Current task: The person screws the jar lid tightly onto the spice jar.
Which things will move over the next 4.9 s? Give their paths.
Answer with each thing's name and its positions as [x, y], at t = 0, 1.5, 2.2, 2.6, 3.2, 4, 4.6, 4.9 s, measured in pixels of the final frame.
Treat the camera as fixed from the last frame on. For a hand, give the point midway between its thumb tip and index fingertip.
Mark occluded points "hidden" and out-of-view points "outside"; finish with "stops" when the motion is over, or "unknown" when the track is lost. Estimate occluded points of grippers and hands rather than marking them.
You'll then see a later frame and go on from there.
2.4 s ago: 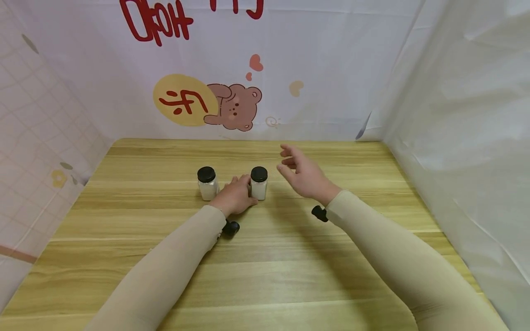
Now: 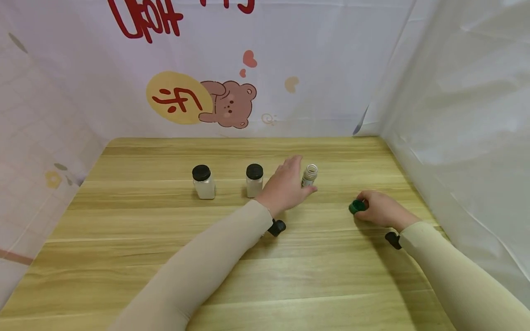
green jar lid: [357, 207] [357, 207] [357, 206] [355, 202] [350, 192] [335, 181] [326, 173] [326, 171]
left hand: [311, 172] [312, 182] stops
right hand: [358, 210] [357, 211] [357, 210] [356, 205] [349, 197] [336, 187] [328, 178] [327, 177]

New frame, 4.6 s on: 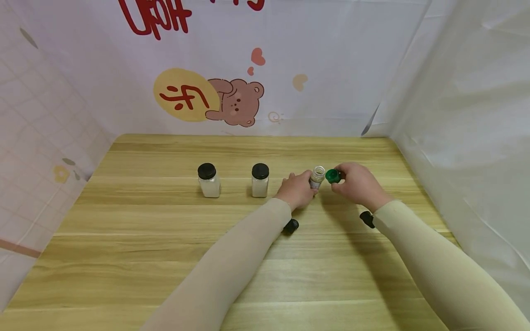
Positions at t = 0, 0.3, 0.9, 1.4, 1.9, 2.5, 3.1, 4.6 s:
green jar lid: [333, 176] [333, 174] [331, 177] [331, 176] [329, 173] [324, 170] [321, 171] [319, 170]
right hand: [335, 181] [334, 180] [333, 182] [332, 181] [331, 176] [327, 173] [323, 175] [317, 174]

